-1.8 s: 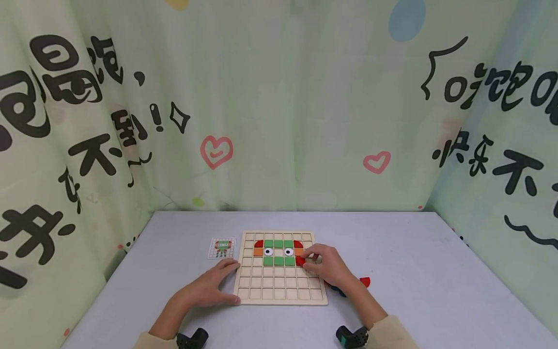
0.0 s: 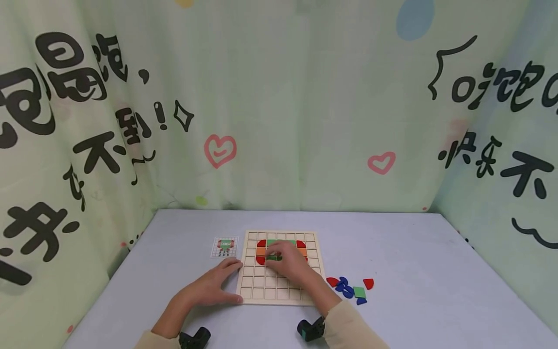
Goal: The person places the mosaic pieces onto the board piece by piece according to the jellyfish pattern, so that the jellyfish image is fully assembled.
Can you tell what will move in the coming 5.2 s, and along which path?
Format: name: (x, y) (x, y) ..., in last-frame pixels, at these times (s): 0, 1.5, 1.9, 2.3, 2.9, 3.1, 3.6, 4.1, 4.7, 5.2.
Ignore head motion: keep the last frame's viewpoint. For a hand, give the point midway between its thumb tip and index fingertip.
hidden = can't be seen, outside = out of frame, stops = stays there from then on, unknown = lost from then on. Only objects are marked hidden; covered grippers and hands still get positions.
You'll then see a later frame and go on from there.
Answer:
red quarter-circle mosaic piece: (332, 281) (332, 281) (332, 281) (333, 279) (334, 273) (333, 273) (328, 271) (317, 273) (305, 275) (296, 274)
right hand: (272, 258) (337, 265) (341, 273) (337, 278) (340, 272) (340, 271) (335, 269) (325, 272) (313, 273) (304, 273)

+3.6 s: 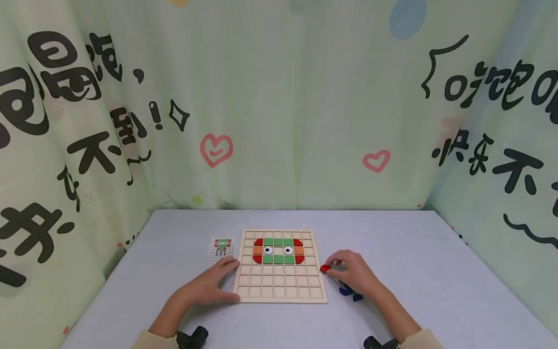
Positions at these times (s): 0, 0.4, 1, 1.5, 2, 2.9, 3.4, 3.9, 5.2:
red quarter-circle mosaic piece: (324, 269) (313, 271) (301, 272) (293, 273) (284, 272) (268, 270) stops
right hand: (331, 267) (322, 269) (309, 270) (301, 271) (292, 269) (277, 268) (278, 269) (300, 268) (363, 286)

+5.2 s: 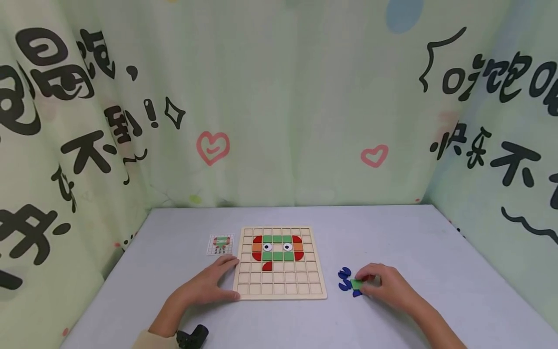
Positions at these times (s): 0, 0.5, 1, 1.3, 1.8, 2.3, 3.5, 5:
green square mosaic piece: (357, 284) (353, 284) (343, 278) (333, 276) (318, 271) (310, 269) (296, 269) (277, 266)
right hand: (362, 281) (360, 281) (350, 276) (341, 274) (326, 269) (318, 268) (305, 267) (287, 265)

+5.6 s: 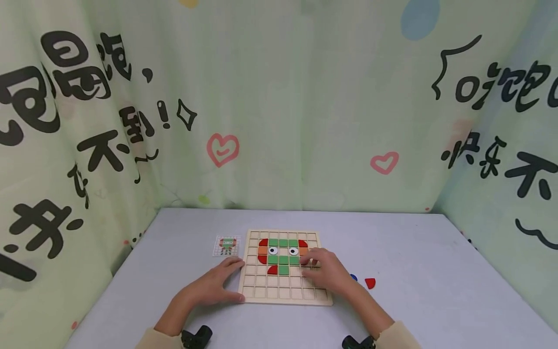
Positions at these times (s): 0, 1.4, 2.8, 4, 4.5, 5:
red quarter-circle mosaic piece: (371, 283) (371, 280) (351, 270) (319, 276) (306, 275) (298, 272)
right hand: (307, 266) (370, 278) (354, 271) (327, 274) (315, 273) (307, 272)

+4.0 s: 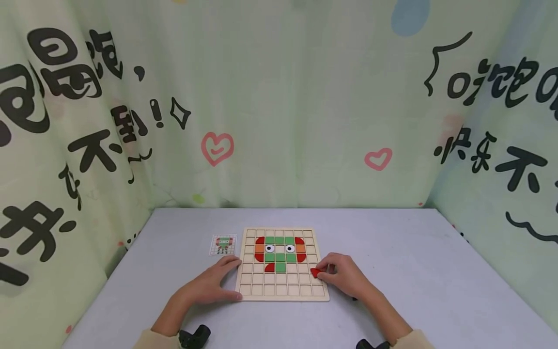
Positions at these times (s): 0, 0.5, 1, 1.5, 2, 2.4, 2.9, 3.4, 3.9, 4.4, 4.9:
red quarter-circle mosaic piece: (316, 272) (303, 272) (295, 269) stops
blue half-circle mosaic piece: (349, 274) (349, 274) (349, 274) (349, 274) (349, 274) (349, 274) (349, 275) (349, 275) (344, 276) (339, 275) (325, 273)
right hand: (323, 270) (311, 270) (303, 269) (299, 267) (304, 266) (319, 266) (345, 266) (354, 271) (350, 273) (344, 272) (329, 272)

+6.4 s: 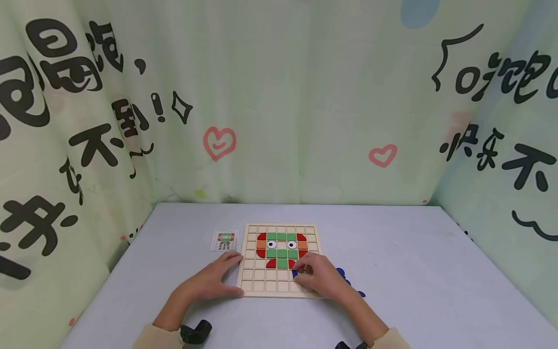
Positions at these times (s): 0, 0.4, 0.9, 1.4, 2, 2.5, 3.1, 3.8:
blue half-circle mosaic piece: (341, 271) (341, 271) (341, 271) (341, 271) (334, 273) (332, 275) (332, 275) (327, 271)
right hand: (301, 272) (307, 270) (334, 266) (347, 268) (340, 271) (339, 272) (338, 271) (331, 270)

